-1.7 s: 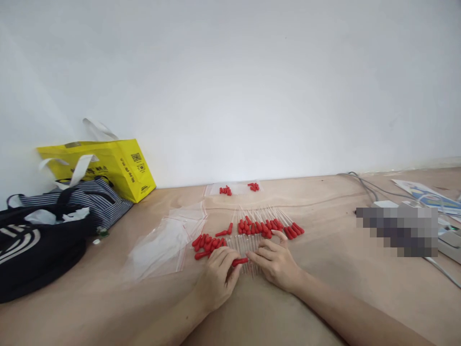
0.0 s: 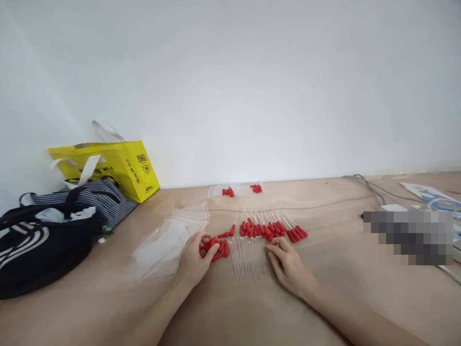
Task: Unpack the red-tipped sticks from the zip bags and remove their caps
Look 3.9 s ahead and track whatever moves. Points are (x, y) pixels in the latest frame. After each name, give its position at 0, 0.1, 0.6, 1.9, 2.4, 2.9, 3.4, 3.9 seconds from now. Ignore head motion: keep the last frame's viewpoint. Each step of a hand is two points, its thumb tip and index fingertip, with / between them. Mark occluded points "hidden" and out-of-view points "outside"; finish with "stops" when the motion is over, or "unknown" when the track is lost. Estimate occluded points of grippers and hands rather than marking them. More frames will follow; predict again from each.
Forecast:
red rubber cap: (233, 230) (233, 230) (233, 226) (243, 273) (243, 276) (242, 276) (234, 264) (197, 242)
clear glass stick: (236, 217) (236, 217) hidden (251, 273) (252, 274) (252, 275) (262, 259) (258, 246)
left hand: (214, 243)/(212, 239) (217, 239)/(215, 238) (234, 224)/(228, 234) (239, 271)/(242, 278) (236, 274)/(240, 286) (232, 276)/(241, 286) (226, 263)/(234, 261) (200, 242)/(198, 241)
right hand: (273, 253)/(264, 254) (270, 255)/(262, 254) (266, 259)/(260, 249) (260, 271)/(253, 272) (260, 272)/(256, 275) (260, 272)/(256, 276) (269, 259)/(257, 255) (268, 252)/(254, 247)

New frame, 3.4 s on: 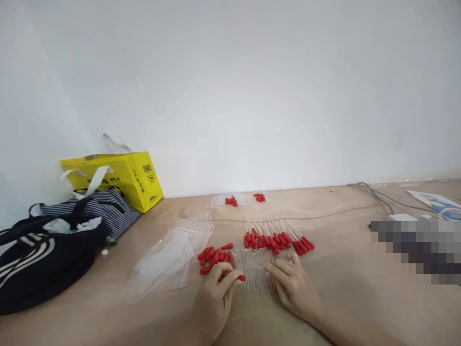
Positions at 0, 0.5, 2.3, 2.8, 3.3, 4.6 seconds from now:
red rubber cap: (241, 278) (203, 253) hidden hidden hidden hidden
clear glass stick: (269, 272) (265, 258) hidden hidden hidden hidden
red rubber cap: hidden hidden hidden (241, 276) (254, 300) (255, 300)
clear glass stick: hidden hidden hidden (256, 273) (265, 299) (266, 300)
left hand: (233, 276)/(241, 274) (206, 253)/(204, 251) unknown
right hand: (277, 273)/(264, 268) (276, 265)/(261, 259) (284, 262)/(280, 267) (269, 281)/(264, 265) (275, 297)/(270, 299) (278, 305)/(277, 310)

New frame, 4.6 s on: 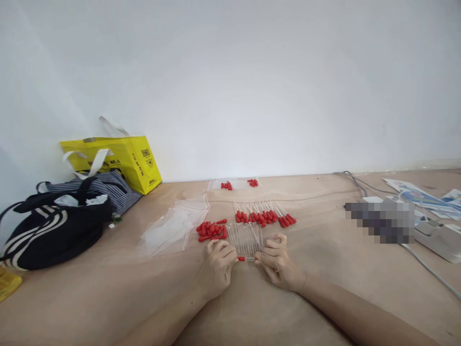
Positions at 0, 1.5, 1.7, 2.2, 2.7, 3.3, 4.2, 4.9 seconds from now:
red-tipped glass stick: hidden (242, 242) (255, 243) (276, 230) stops
red rubber cap: hidden hidden hidden hidden (245, 219) (243, 250) (246, 257) (233, 240)
clear glass stick: hidden hidden hidden hidden hidden (254, 247) (254, 256) (269, 234)
left hand: (235, 257)/(237, 266) (239, 248)/(239, 248) (255, 245)/(254, 244) (257, 218)/(259, 216) (245, 217)/(247, 216) (234, 250)/(240, 250) (241, 254)/(242, 262) (230, 243)/(237, 237)
right hand: (259, 260)/(258, 265) (258, 240)/(255, 234) (262, 242)/(257, 240) (280, 229)/(280, 230) (280, 226)/(278, 229) (256, 246)/(250, 241) (258, 256)/(257, 260) (276, 237)/(266, 235)

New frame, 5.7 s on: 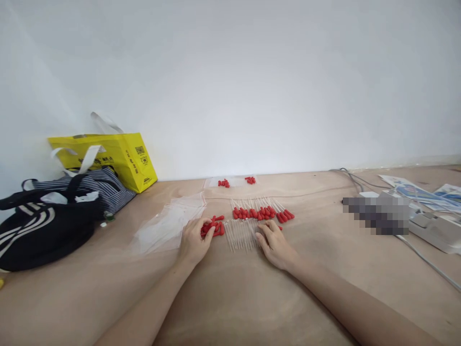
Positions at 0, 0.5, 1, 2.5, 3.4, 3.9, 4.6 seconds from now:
red rubber cap: hidden hidden hidden (250, 223) (239, 250) (221, 241) (211, 212)
clear glass stick: hidden hidden hidden (260, 226) (247, 251) (265, 239) (262, 232)
left hand: (212, 227)/(212, 226) (232, 214)/(233, 215) unknown
right hand: (259, 234)/(255, 232) (276, 217)/(275, 224) (275, 217)/(274, 226) (265, 228)/(259, 226) (255, 249)/(250, 252) (269, 238)/(263, 240) (269, 233)/(261, 234)

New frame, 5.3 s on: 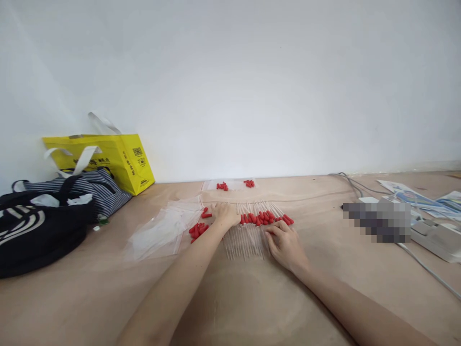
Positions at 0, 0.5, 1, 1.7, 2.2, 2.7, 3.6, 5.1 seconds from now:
red rubber cap: hidden (223, 231) (236, 253) (239, 258) (226, 247) (205, 214) hidden hidden
clear glass stick: hidden (234, 226) (247, 252) (246, 257) (267, 240) (265, 238) hidden hidden
red rubber cap: hidden (230, 221) (230, 221) (230, 221) (230, 221) (230, 221) hidden (235, 256)
clear glass stick: hidden (224, 212) (224, 212) (224, 212) (224, 212) (224, 212) hidden (243, 255)
left hand: (241, 215)/(234, 216) (220, 232)/(216, 237) (232, 256)/(232, 253) (233, 258)/(237, 261) (220, 249)/(225, 247) (209, 215)/(204, 216) (230, 209)/(224, 208) (230, 253)/(234, 259)
right hand: (268, 233)/(264, 233) (267, 237)/(260, 233) (254, 251)/(245, 250) (256, 255)/(249, 259) (271, 236)/(264, 234) (269, 235)/(262, 239) (270, 227)/(267, 227) (258, 251)/(249, 257)

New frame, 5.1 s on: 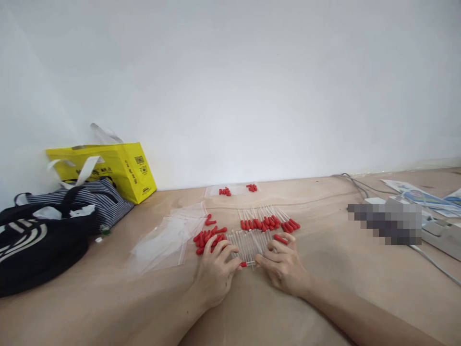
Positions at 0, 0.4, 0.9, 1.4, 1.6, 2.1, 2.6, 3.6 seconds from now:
red rubber cap: (243, 264) (243, 265) (232, 252) (211, 235) (205, 232) hidden hidden hidden
clear glass stick: (251, 263) (252, 264) (275, 246) (268, 250) hidden hidden hidden hidden
left hand: (237, 262)/(241, 267) (237, 264)/(241, 269) (229, 254)/(232, 252) (211, 237)/(216, 230) (209, 231)/(211, 224) (233, 221)/(230, 224) (242, 215)/(238, 216) (245, 261)/(246, 261)
right hand: (266, 259)/(257, 265) (267, 260)/(259, 266) (279, 240)/(275, 242) (274, 243)/(271, 244) (270, 245)/(270, 246) (275, 234)/(275, 240) (284, 227)/(283, 234) (263, 260)/(255, 261)

